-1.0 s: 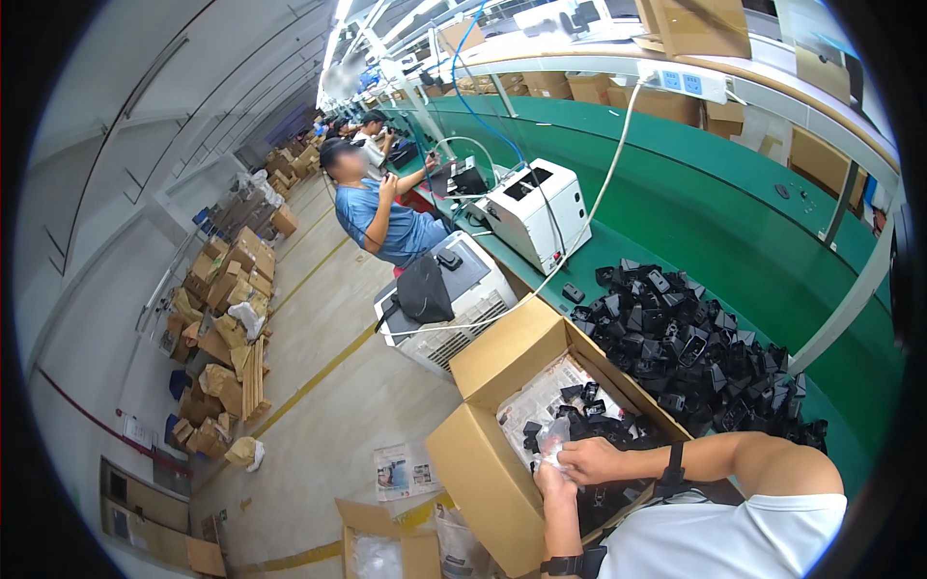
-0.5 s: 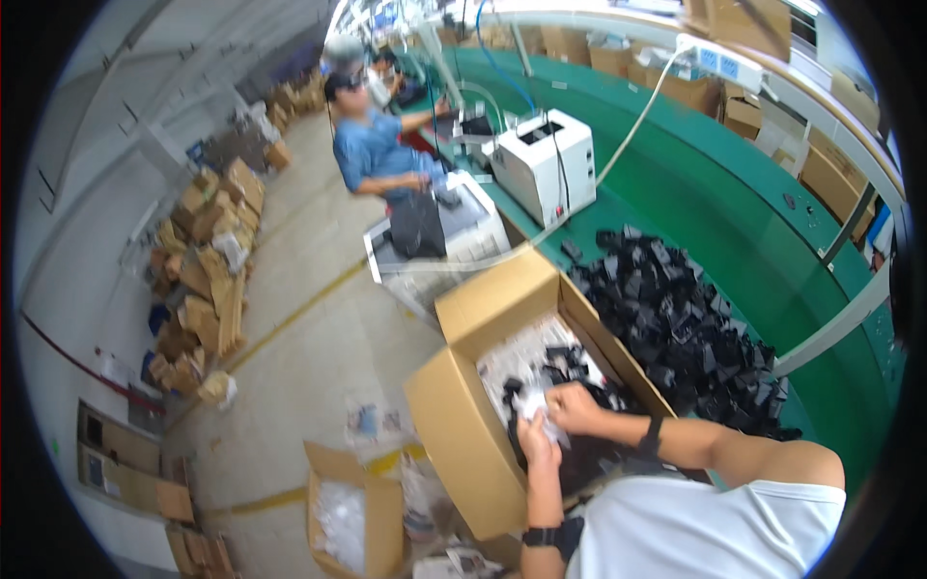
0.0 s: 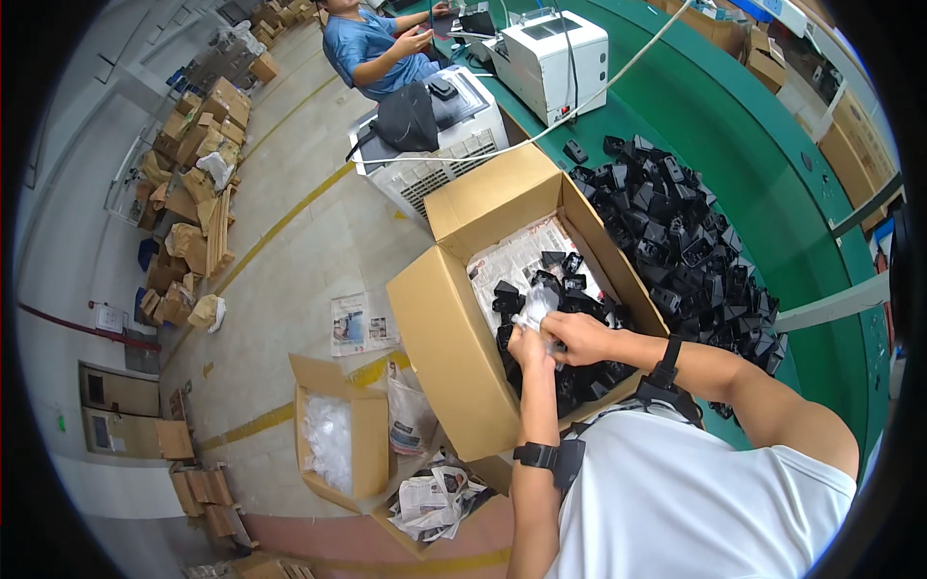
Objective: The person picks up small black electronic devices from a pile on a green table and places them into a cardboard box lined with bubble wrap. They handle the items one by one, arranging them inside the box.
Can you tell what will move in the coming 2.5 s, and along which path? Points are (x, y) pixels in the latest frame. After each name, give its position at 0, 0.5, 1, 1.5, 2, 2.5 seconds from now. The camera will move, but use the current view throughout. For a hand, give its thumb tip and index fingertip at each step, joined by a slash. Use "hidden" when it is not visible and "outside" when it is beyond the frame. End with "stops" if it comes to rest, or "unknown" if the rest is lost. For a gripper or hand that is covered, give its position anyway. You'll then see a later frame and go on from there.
crumpled clear plastic bag: (537, 307) (535, 301) (552, 308) (564, 311) (543, 329) (549, 341)
left hand: (533, 311)/(529, 305) (539, 325)/(527, 306) (540, 327)/(548, 310) (543, 323)/(513, 307) (538, 329)/(536, 315) (547, 354)/(532, 338)
right hand: (554, 351)/(555, 337) (551, 328)/(560, 324) (560, 330)/(574, 326) (569, 311)/(588, 302) (563, 355)/(574, 343) (556, 339)/(553, 334)

